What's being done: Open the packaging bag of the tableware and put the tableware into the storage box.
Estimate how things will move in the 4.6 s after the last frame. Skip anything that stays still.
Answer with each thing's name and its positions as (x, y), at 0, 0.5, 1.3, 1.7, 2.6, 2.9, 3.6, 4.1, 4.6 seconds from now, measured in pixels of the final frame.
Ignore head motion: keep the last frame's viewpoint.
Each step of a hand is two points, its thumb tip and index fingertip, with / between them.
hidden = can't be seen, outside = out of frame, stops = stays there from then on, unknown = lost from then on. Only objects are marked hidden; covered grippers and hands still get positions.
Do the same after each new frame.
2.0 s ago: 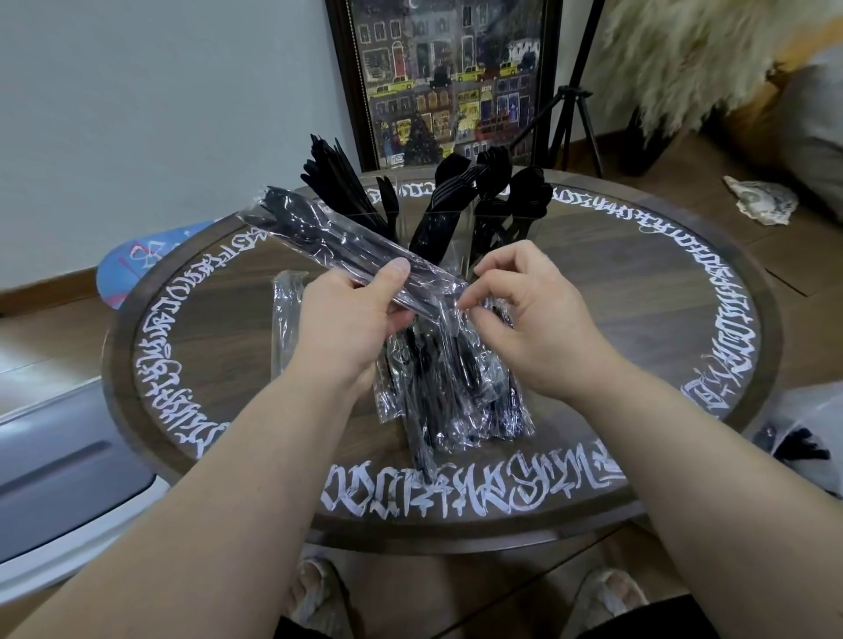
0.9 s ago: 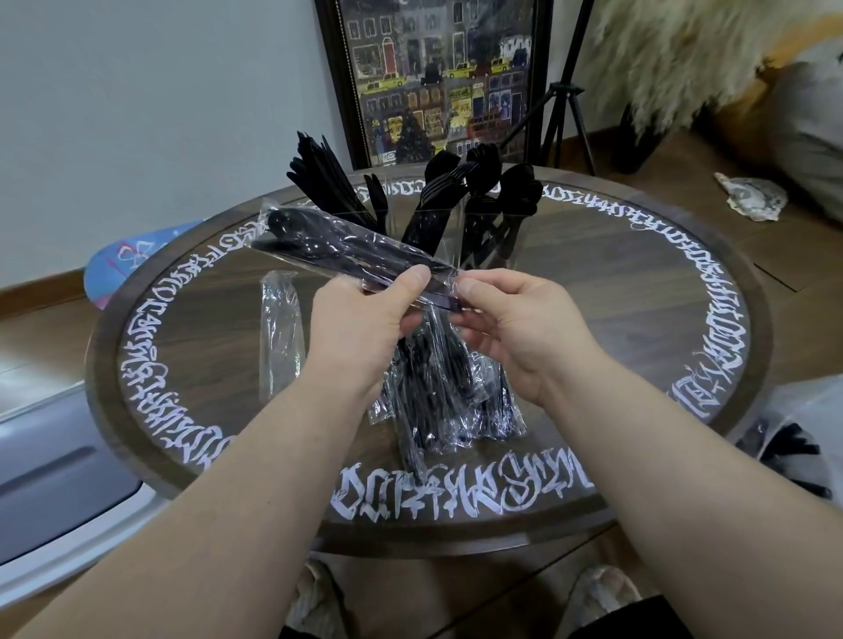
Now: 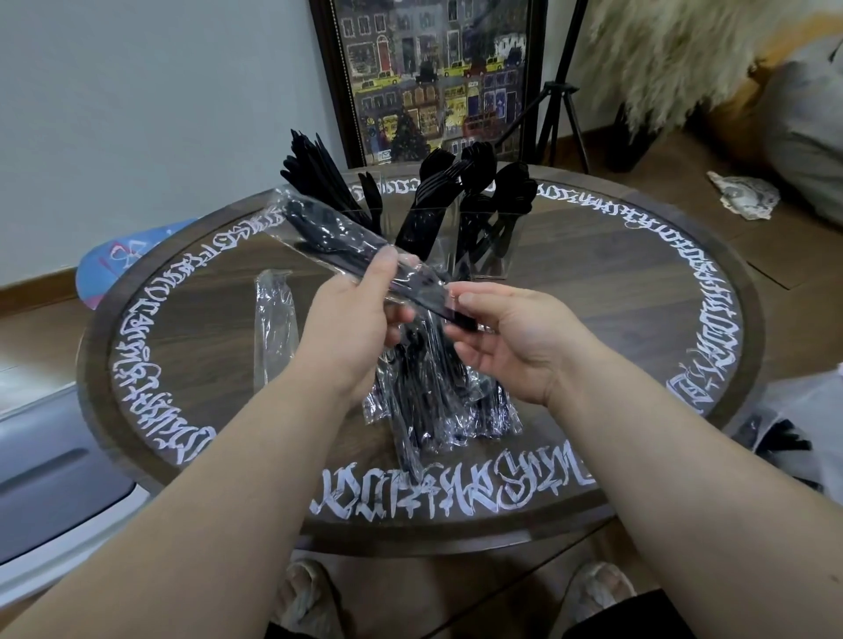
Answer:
clear plastic wrapper: (362, 253) (365, 255) (376, 269) (327, 252) (279, 317) stops
black plastic knife: (375, 264) (384, 263) (412, 282) (433, 284) (391, 287) (406, 303) (267, 137) (289, 105) (340, 193)
black plastic fork: (375, 264) (384, 263) (412, 282) (433, 284) (391, 287) (406, 303) (477, 241) (464, 237) (447, 246)
black plastic spoon: (375, 264) (384, 263) (412, 282) (433, 284) (391, 287) (405, 297) (485, 238) (483, 229) (463, 236)
left hand: (394, 249)/(422, 267) (413, 263)/(416, 275) (334, 242)/(337, 251) (340, 258)/(351, 265) (378, 267)/(373, 292) (409, 262)/(415, 289) (264, 126)/(283, 135) (252, 75)/(265, 65) (339, 171)/(317, 160)
right hand: (452, 302)/(438, 292) (460, 302)/(446, 283) (479, 307)/(481, 296) (482, 306)/(483, 294) (438, 322)/(439, 309) (430, 290)/(432, 284) (493, 203)/(485, 194) (487, 195)/(482, 183) (461, 203)/(455, 189)

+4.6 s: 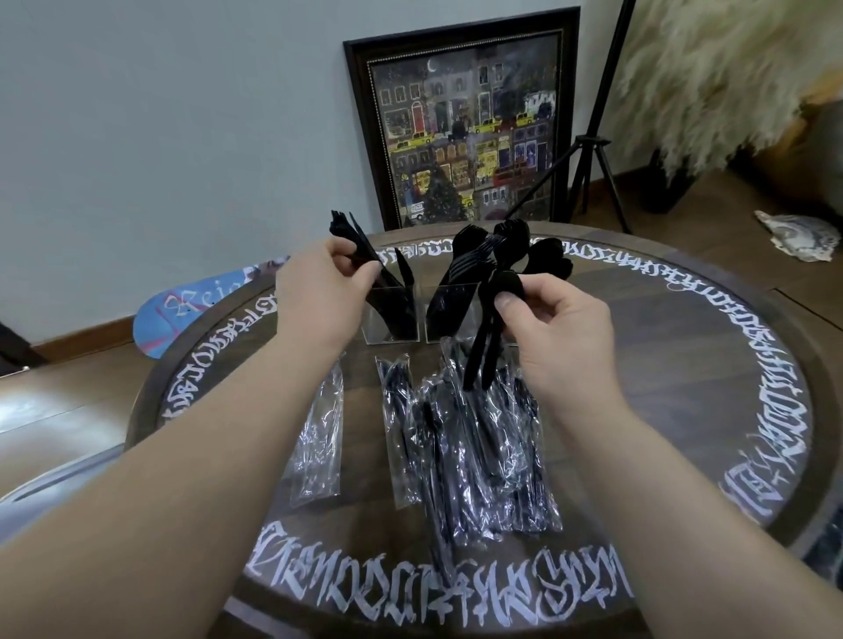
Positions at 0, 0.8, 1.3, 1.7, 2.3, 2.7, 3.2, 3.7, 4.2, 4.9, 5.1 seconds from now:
black plastic fork: (481, 336) (442, 219) (476, 270) hidden hidden hidden hidden hidden hidden hidden hidden
black plastic spoon: (497, 327) (530, 321) (532, 318) (533, 248) (548, 162) (529, 266) hidden hidden hidden hidden hidden
clear plastic wrapper: hidden hidden hidden hidden hidden hidden (499, 395) (515, 420) (540, 382) (424, 341) (412, 347)
black plastic knife: hidden hidden hidden hidden hidden hidden hidden (515, 420) (540, 392) (424, 342) (416, 348)
black plastic fork: hidden hidden hidden hidden hidden hidden hidden (515, 420) (540, 392) (424, 342) (416, 348)
black plastic spoon: hidden hidden hidden hidden hidden hidden hidden (515, 420) (540, 392) (424, 342) (416, 348)
left hand: (374, 255)/(354, 244) (434, 193)/(446, 191) (483, 250)/(481, 233) (534, 199)/(542, 188) (559, 97)/(559, 92) (544, 255)/(536, 235) (487, 294)/(490, 288) (505, 451)/(489, 379) (508, 405)/(492, 370) (466, 362)/(452, 359) (460, 358)/(451, 366)
right hand: (494, 292)/(489, 284) (531, 281)/(527, 276) (538, 281)/(544, 278) (556, 298)/(561, 279) (517, 392)/(527, 341) (496, 415)/(511, 361) (504, 398)/(538, 416) (515, 425)/(526, 442) (554, 402)/(550, 411) (497, 389)/(495, 398) (476, 400)/(484, 403)

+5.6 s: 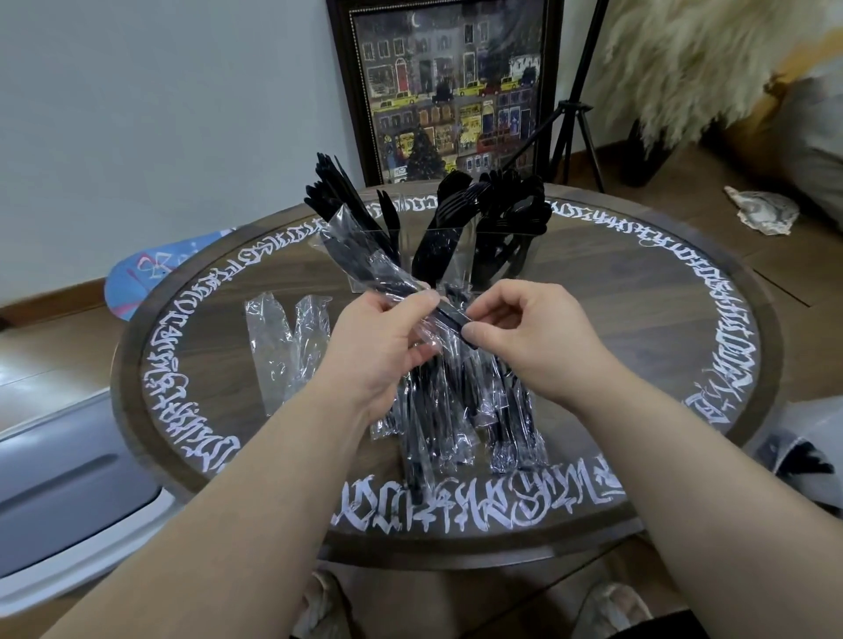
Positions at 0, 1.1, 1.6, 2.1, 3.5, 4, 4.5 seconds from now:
clear plastic wrapper: (389, 274) (395, 275) (412, 276) (386, 260) (378, 267) (401, 279) (428, 307)
black plastic knife: (395, 279) (395, 279) (415, 283) (385, 264) (380, 276) (404, 283) (451, 306)
black plastic fork: (395, 279) (395, 279) (415, 283) (385, 264) (383, 271) (408, 280) (451, 306)
black plastic spoon: (395, 279) (395, 279) (415, 283) (385, 264) (383, 273) (408, 283) (451, 306)
left hand: (438, 298)/(432, 296) (441, 299)/(425, 311) (457, 309)/(448, 313) (433, 289)/(422, 299) (427, 281)/(425, 290) (433, 269)/(416, 272) (364, 297)/(375, 270)
right hand: (459, 327)/(465, 321) (479, 314)/(480, 320) (475, 322)/(477, 330) (491, 296)/(488, 296) (473, 303)/(464, 304) (489, 297)/(487, 295) (513, 299)/(514, 301)

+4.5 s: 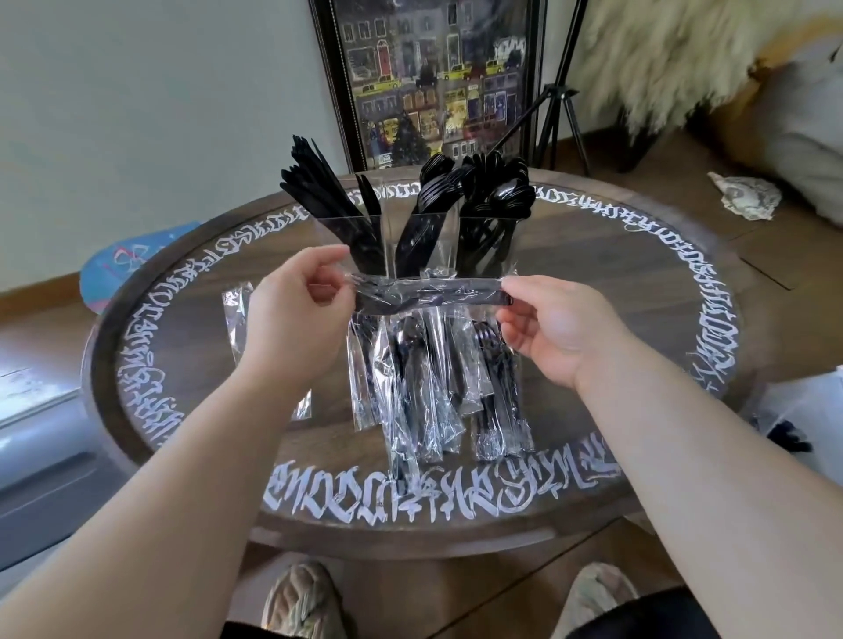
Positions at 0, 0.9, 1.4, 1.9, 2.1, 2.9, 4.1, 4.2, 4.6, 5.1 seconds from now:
clear plastic wrapper: (408, 292) (303, 296) (241, 340) stops
black plastic knife: (435, 292) (461, 292) (427, 306) (422, 284) (431, 275) (469, 297) (308, 181) (282, 142) (343, 200) hidden
black plastic fork: (435, 292) (461, 289) (427, 305) (426, 282) (431, 275) (477, 307) (479, 267) (467, 265) (464, 249) (454, 267)
black plastic spoon: (435, 292) (461, 292) (427, 306) (426, 285) (431, 275) (477, 307) (485, 259) (472, 257) (469, 242) (462, 256)
left hand: (344, 285)/(354, 256) (223, 305)/(234, 275) (255, 315)/(207, 280) (356, 292)/(331, 261) (394, 264)/(392, 266) (480, 274)/(482, 250) (309, 158)/(327, 140) (274, 123)/(272, 96) (329, 176)/(332, 186) (466, 222)/(477, 206)
right hand: (497, 285)/(498, 286) (520, 287)/(528, 285) (485, 298)/(496, 296) (487, 290)/(495, 288) (486, 299)/(488, 293) (470, 267)/(463, 256) (507, 213)/(505, 208) (499, 211)/(495, 195) (490, 204)/(488, 188) (468, 221)/(474, 211)

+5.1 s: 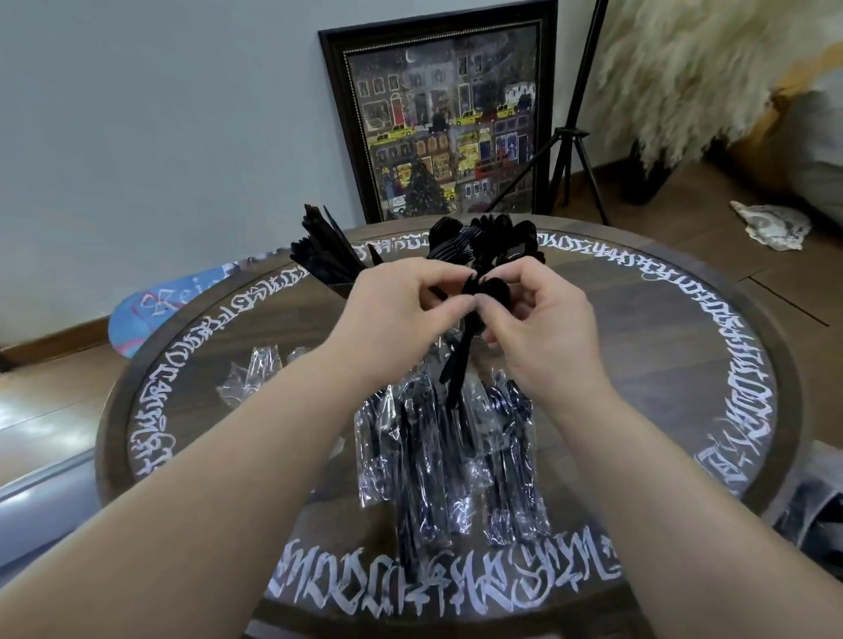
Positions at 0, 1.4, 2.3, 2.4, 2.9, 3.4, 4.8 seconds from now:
black plastic spoon: (469, 332) (504, 301) (488, 247) (502, 244) (499, 202) (493, 255) hidden
wrapped black cutlery set: (472, 402) (472, 402) (472, 402) (472, 402) (472, 402) (472, 402) (491, 368)
left hand: (472, 298)/(483, 282) (505, 286)/(516, 275) (478, 220)/(497, 197) (517, 222)/(531, 179) (497, 162)/(502, 160) (483, 237)/(494, 231) (482, 438)/(458, 371)
right hand: (474, 295)/(480, 289) (514, 291)/(520, 276) (549, 282)/(543, 269) (552, 280)/(543, 259) (547, 280)/(537, 267) (544, 282)/(531, 269) (533, 367)/(519, 370)

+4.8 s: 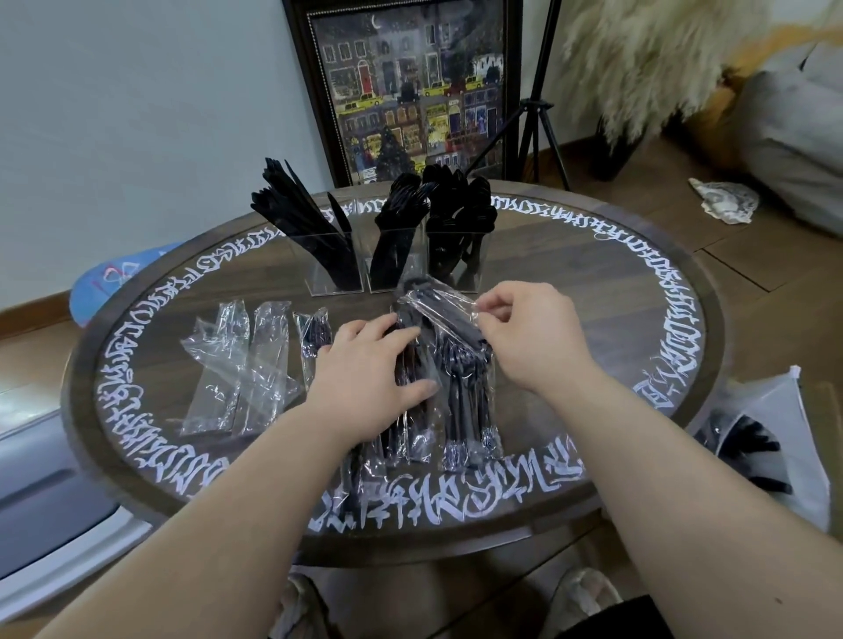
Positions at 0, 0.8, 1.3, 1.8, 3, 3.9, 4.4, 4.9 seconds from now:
wrapped black cutlery set: (448, 314) (367, 288) (361, 292) (340, 290) (354, 284) (343, 282) (340, 277) (348, 269)
left hand: (438, 375)/(417, 318) (389, 312)/(399, 322) (421, 291)/(408, 299) (377, 289)/(369, 298) (406, 300)/(413, 304) (405, 294)/(400, 307) (395, 289)/(395, 303) (402, 291)/(403, 297)
right hand: (483, 306)/(471, 310) (464, 319)/(448, 299) (442, 328)/(438, 330) (447, 317)/(450, 320) (434, 317)/(441, 315) (420, 332)/(433, 334) (418, 318)/(437, 317) (416, 313)/(433, 307)

